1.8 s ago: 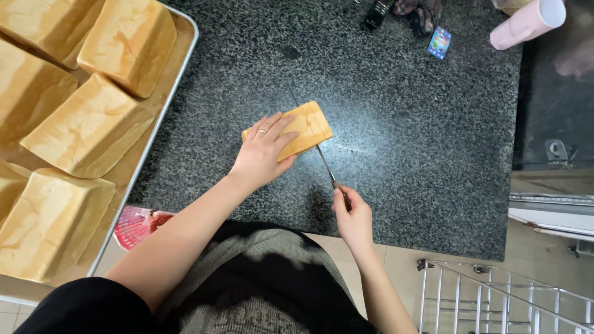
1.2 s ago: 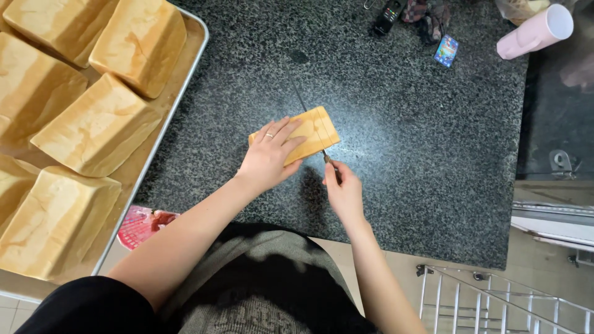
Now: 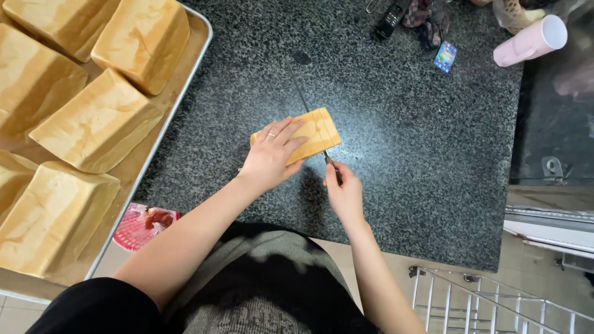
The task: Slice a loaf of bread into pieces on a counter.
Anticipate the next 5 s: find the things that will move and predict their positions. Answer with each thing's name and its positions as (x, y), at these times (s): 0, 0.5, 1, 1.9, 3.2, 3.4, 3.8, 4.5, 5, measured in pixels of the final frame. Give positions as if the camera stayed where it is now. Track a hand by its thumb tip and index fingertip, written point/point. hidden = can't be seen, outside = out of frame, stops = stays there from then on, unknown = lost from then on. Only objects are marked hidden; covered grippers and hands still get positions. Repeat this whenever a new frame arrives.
golden loaf of bread: (299, 138) (299, 137) (300, 137) (299, 136) (301, 137) (297, 138) (297, 152) (290, 147) (292, 149)
long bread knife with wooden handle: (318, 137) (331, 168) (318, 135) (323, 149) (323, 149) (328, 174) (333, 185) (335, 200) (321, 156)
left hand: (300, 162)/(305, 138) (300, 161)/(306, 138) (301, 162)/(307, 139) (300, 161)/(306, 139) (300, 160)/(306, 139) (297, 161)/(303, 139) (290, 178)/(291, 150) (282, 169)/(287, 143) (284, 173)/(288, 148)
right hand: (328, 169)/(327, 166) (338, 207)/(341, 200) (322, 169)/(327, 165) (326, 180)/(332, 175) (332, 179)/(333, 176) (334, 214)/(338, 201) (340, 218)/(340, 201) (344, 241)/(345, 223) (325, 187)/(326, 171)

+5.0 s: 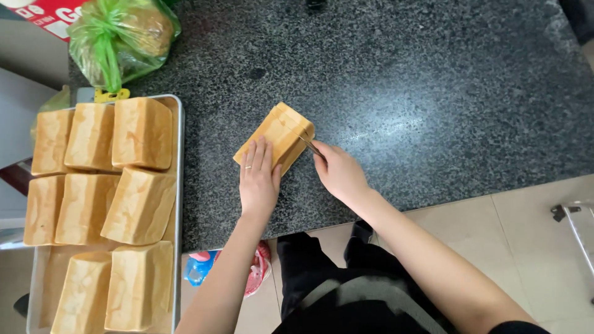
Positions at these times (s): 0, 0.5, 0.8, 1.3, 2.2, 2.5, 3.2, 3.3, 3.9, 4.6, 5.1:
long bread knife with wooden handle: (297, 135) (328, 164) (311, 150) (305, 146) (296, 140) (325, 163) (302, 147) (313, 156) (293, 136) (301, 145) (310, 151)
left hand: (281, 166)/(270, 144) (280, 167)/(270, 144) (278, 165)/(268, 143) (277, 166)/(267, 143) (282, 162)/(265, 138) (287, 158)/(268, 132) (284, 153)/(273, 134) stops
right hand: (316, 159)/(312, 145) (357, 196)/(350, 177) (333, 177)/(328, 161) (328, 175)/(323, 158) (318, 167)/(313, 151) (351, 195)/(345, 176) (325, 173)/(320, 158) (337, 184)/(332, 168) (313, 164)/(309, 150) (327, 172)/(321, 157) (334, 179)/(329, 164)

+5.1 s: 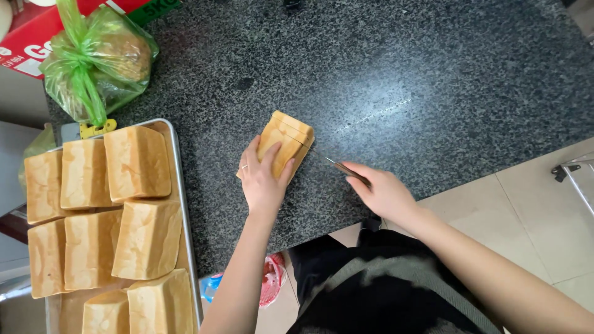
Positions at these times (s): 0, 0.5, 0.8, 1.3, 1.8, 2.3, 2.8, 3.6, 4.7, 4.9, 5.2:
long bread knife with wooden handle: (321, 155) (311, 150) (298, 141) (333, 163) (299, 143) (332, 162) (300, 143) (323, 158) (320, 154) (301, 143) (312, 149)
right hand: (352, 180)/(343, 164) (339, 172)/(331, 158) (323, 166)/(318, 152) (366, 192)/(357, 174) (327, 165)/(320, 153) (365, 190)/(359, 175) (326, 167)/(319, 154) (355, 184)/(348, 170) (350, 180)/(344, 165) (328, 166)/(321, 154) (341, 172)/(333, 160)

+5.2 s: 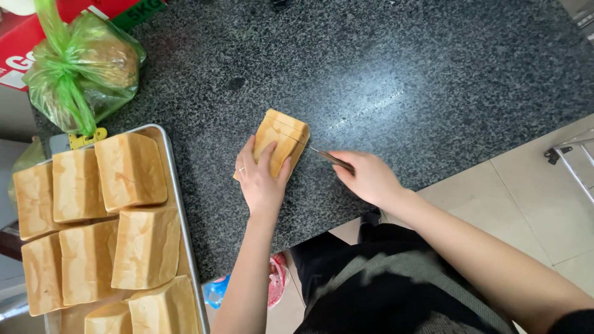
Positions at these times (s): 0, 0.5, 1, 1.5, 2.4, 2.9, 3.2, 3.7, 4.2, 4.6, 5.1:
long bread knife with wooden handle: (306, 146) (323, 153) (295, 141) (327, 157) (324, 156) (299, 144) (294, 140) (330, 160) (292, 139) (325, 158) (305, 147)
right hand: (337, 167)/(328, 155) (354, 177)/(348, 164) (323, 163)/(317, 150) (360, 180)/(352, 165) (356, 181)/(349, 167) (329, 163)/(323, 151) (323, 164)/(322, 156) (365, 190)/(372, 184) (319, 162)/(325, 157) (355, 185)/(364, 178) (336, 175)/(343, 171)

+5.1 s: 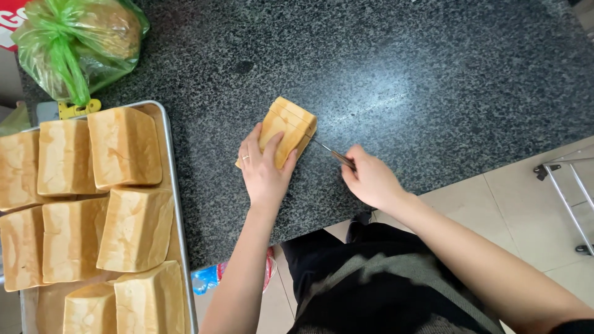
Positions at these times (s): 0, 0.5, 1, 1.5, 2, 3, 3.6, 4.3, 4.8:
long bread knife with wooden handle: (312, 138) (317, 141) (334, 154) (300, 130) (340, 156) (325, 148) (317, 141) (339, 155) (304, 135)
right hand: (341, 169)/(348, 166) (340, 170)/(348, 165) (358, 184)/(365, 175) (320, 155)/(321, 145) (364, 186)/(364, 175) (347, 169)/(347, 167) (337, 158)/(338, 157) (364, 179)/(365, 174) (328, 156)/(330, 155)

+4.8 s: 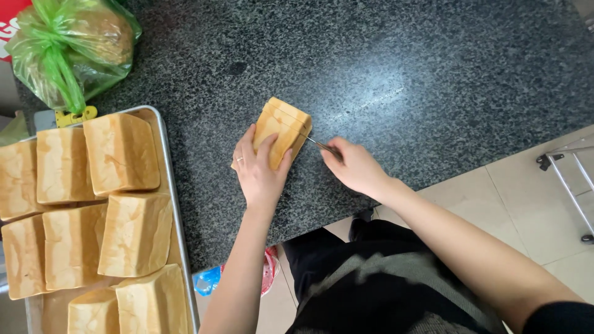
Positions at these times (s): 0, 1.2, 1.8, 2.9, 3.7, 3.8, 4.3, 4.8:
long bread knife with wooden handle: (299, 134) (307, 140) (364, 120) (303, 136) (320, 149) (330, 154) (280, 122) (333, 157)
right hand: (323, 154)/(326, 153) (327, 159)/(330, 159) (386, 148)/(386, 145) (345, 173)/(338, 158) (358, 182)/(351, 169) (370, 188)/(364, 177) (318, 153)/(313, 142) (371, 187)/(365, 176)

